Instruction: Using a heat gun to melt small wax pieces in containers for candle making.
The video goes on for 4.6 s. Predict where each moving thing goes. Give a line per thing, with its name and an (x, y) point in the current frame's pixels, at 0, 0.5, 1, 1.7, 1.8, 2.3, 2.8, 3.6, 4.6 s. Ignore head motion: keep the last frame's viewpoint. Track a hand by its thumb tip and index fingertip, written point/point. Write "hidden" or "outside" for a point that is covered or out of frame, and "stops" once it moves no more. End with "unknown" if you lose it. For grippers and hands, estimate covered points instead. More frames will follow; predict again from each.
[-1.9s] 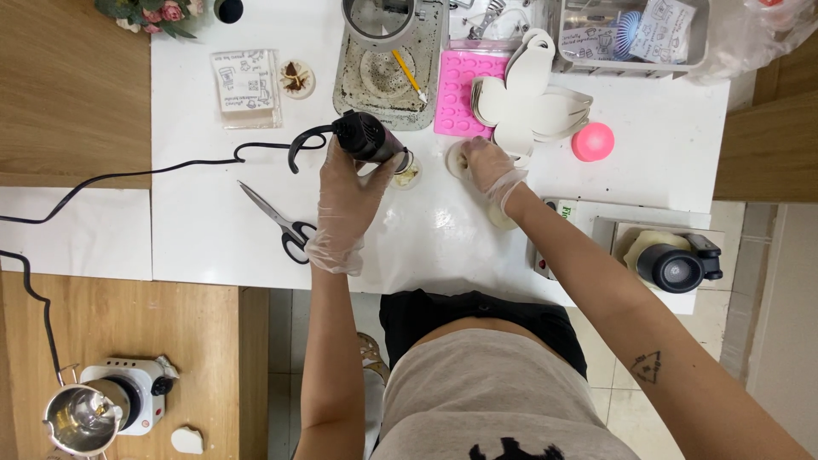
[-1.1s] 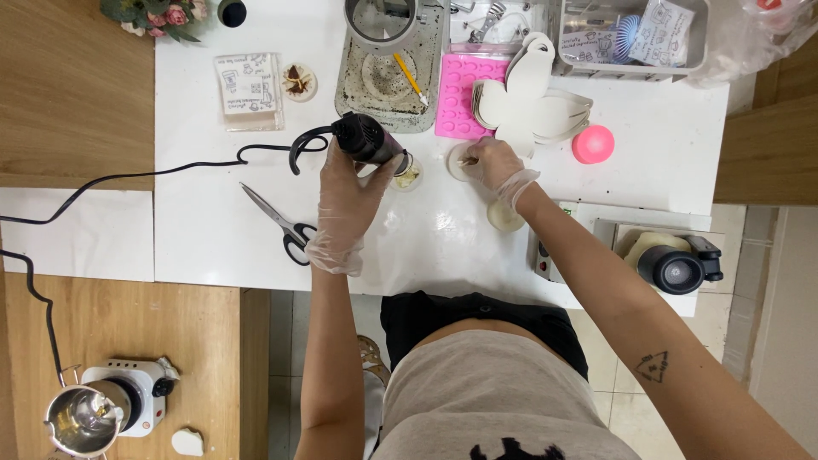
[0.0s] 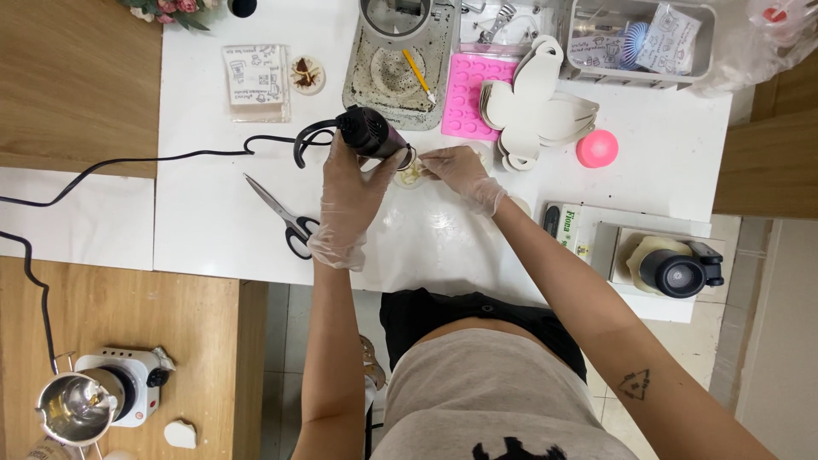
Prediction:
right hand: (423, 161)/(420, 162) (423, 167)/(420, 167) (441, 150)/(430, 151) (471, 129)/(457, 146) (482, 131)/(470, 142) (491, 167)/(481, 155) (475, 156)/(470, 150) (447, 156)/(449, 148) (434, 174)/(427, 163)

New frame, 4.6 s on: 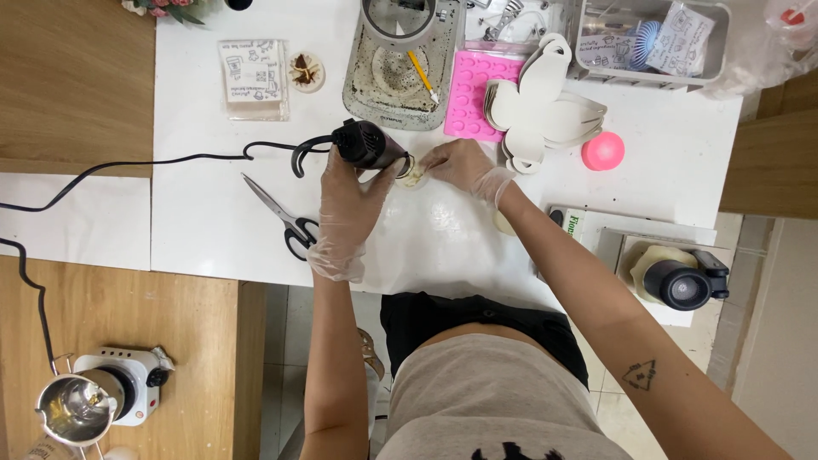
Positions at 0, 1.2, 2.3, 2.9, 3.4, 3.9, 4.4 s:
black heat gun: (371, 146) (417, 104) (427, 111) (445, 130) (495, 151) (487, 264) (476, 261)
left hand: (403, 164)/(377, 144) (366, 158)/(370, 144) (408, 189)/(379, 160) (370, 169)/(360, 160) (334, 176)/(325, 162) (349, 180)/(332, 146) (349, 178)/(334, 145)
right hand: (432, 173)/(425, 163) (402, 125)/(424, 89) (410, 128)/(431, 93) (430, 138)/(447, 109) (465, 165)/(508, 123) (458, 278)/(510, 236) (451, 270)/(488, 239)

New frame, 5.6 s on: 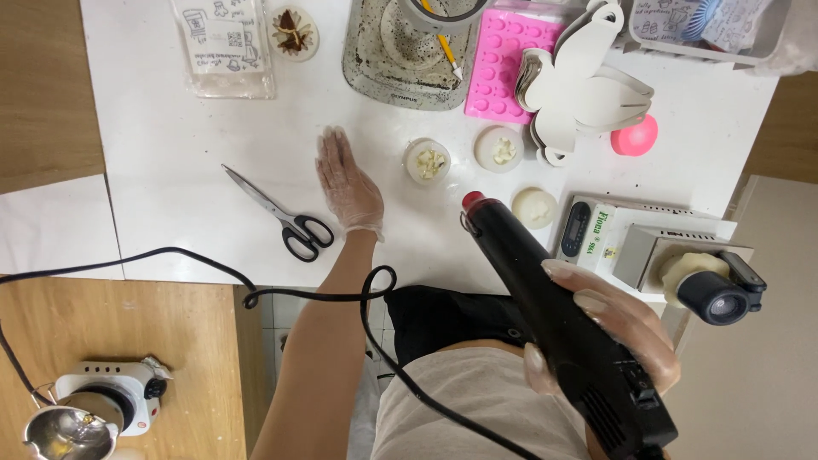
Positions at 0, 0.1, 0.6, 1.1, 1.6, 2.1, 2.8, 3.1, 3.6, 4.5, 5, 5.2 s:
black heat gun: (566, 326) (573, 323) (568, 325) (555, 315) (565, 309) (546, 273) (557, 291) (565, 295) (595, 43) (487, 59) (503, 70) (515, 76)
right hand: (525, 334)/(607, 300) (540, 322)/(607, 290) (528, 324)/(604, 303) (474, 388)/(543, 365) (533, 329)/(610, 311) (519, 285)/(579, 249) (529, 295)/(570, 266) (533, 290)/(581, 256) (577, 31)/(602, 16) (485, 31)/(499, 30) (500, 43)/(513, 44) (511, 58)/(525, 57)

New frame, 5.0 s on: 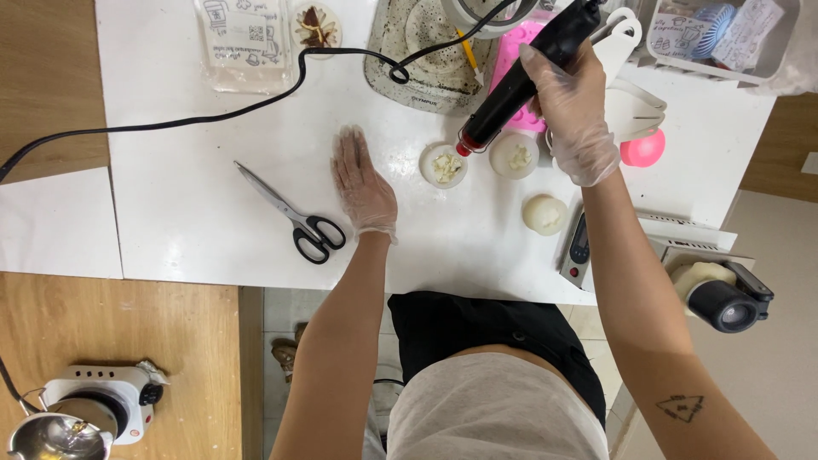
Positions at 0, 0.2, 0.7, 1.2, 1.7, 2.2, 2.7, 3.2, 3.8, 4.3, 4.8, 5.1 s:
black heat gun: (527, 77) (537, 83) (562, 211) (527, 238) (522, 233) (520, 231) (520, 236) (480, 258) (453, 245) (524, 233) (549, 211) (548, 209)
right hand: (526, 50)/(538, 52) (536, 65)/(548, 66) (577, 207)/(587, 200) (548, 240)/(541, 236) (543, 240)/(539, 236) (544, 238)/(537, 233) (541, 239)/(546, 234) (480, 274)/(510, 257) (440, 268)/(458, 243) (500, 254)/(540, 236) (569, 222)/(584, 213) (569, 217)/(585, 207)

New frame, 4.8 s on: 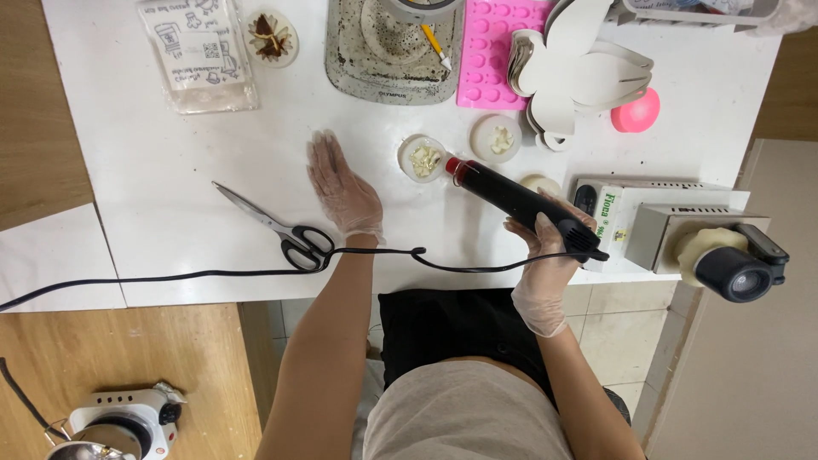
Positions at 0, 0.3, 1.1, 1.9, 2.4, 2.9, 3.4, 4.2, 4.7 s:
black heat gun: (524, 206) (522, 204) (496, 271) (408, 215) (422, 219) (417, 215) (418, 210) (416, 208) (405, 208)
left hand: (348, 174)/(326, 135) (348, 176)/(329, 137) (478, 273)/(452, 232) (458, 233)/(411, 207) (469, 240)/(427, 208) (466, 239)/(423, 204) (468, 235)/(422, 196) (470, 235)/(429, 201) (466, 234)/(421, 199)
right hand: (544, 216)/(561, 204) (543, 212)/(561, 198) (474, 287)/(504, 250) (525, 165)/(524, 155) (493, 151)/(486, 144) (480, 152)/(482, 145) (442, 180)/(434, 172) (478, 187)/(495, 122) (497, 170)/(491, 129)

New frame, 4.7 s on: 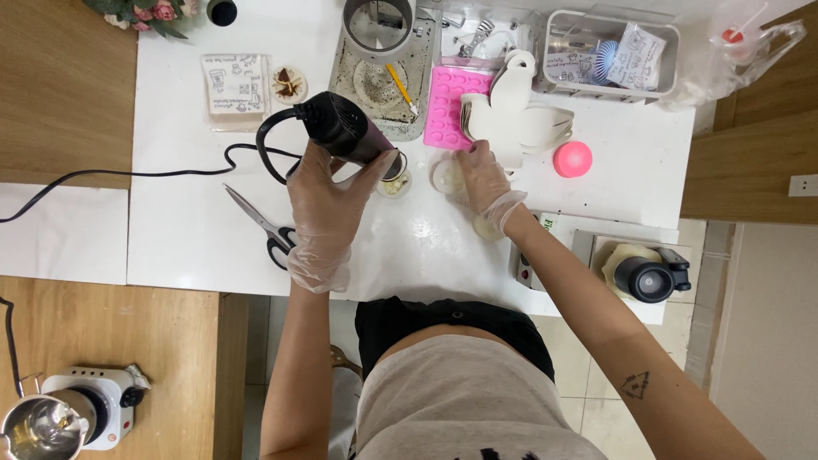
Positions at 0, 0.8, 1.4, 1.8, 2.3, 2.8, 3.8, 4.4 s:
black heat gun: (349, 132) (344, 134) (349, 137) (348, 137) (351, 137) (357, 137) (360, 143) (359, 147)
round white silicone mold: (450, 176) (458, 176) (513, 120) (505, 120) (519, 116) (508, 107) (530, 113) (555, 118)
left hand: (392, 156)/(362, 130) (386, 155)/(359, 133) (388, 158)/(362, 139) (387, 158)/(363, 138) (389, 162)/(363, 139) (394, 160)/(370, 138) (396, 165)/(371, 141) (398, 169)/(374, 145)
right hand: (465, 186)/(458, 150) (453, 195)/(461, 157) (513, 132)/(508, 96) (516, 134)/(499, 98) (506, 132)/(522, 85) (493, 123)/(516, 92) (562, 85)/(525, 102) (562, 97)/(549, 96)

